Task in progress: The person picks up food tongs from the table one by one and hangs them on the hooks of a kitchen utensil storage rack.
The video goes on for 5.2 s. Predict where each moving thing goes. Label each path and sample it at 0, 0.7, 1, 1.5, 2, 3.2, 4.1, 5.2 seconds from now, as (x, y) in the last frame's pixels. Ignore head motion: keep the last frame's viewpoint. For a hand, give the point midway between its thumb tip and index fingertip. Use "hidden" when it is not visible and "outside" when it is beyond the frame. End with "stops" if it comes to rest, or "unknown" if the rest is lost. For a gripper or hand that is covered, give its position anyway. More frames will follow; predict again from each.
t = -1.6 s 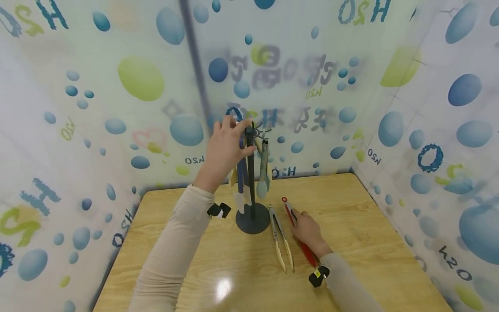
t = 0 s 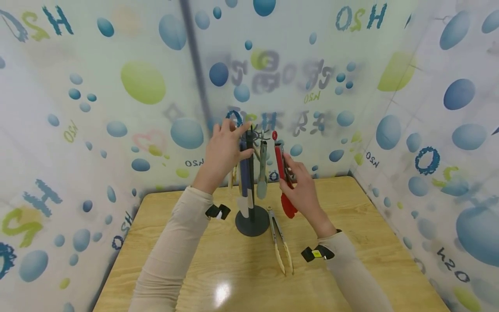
red food tongs: (283, 176) (277, 177) (274, 177) (273, 177) (270, 175) (266, 174) (266, 169) (266, 169)
right hand: (278, 167) (272, 167) (269, 168) (268, 167) (266, 166) (263, 166) (273, 203) (278, 222)

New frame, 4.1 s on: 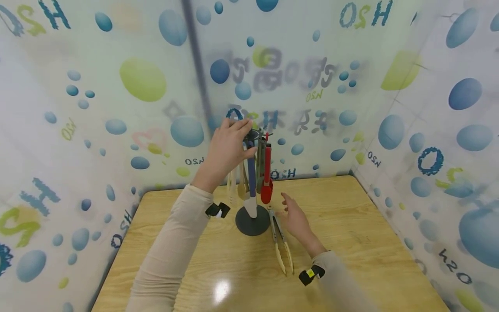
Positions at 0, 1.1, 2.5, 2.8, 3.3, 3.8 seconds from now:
cream and steel food tongs: (281, 242) (286, 237) (290, 173) (288, 170) (285, 171) (281, 171)
right hand: (274, 202) (279, 221) (284, 175) (282, 172) (280, 171) (277, 171)

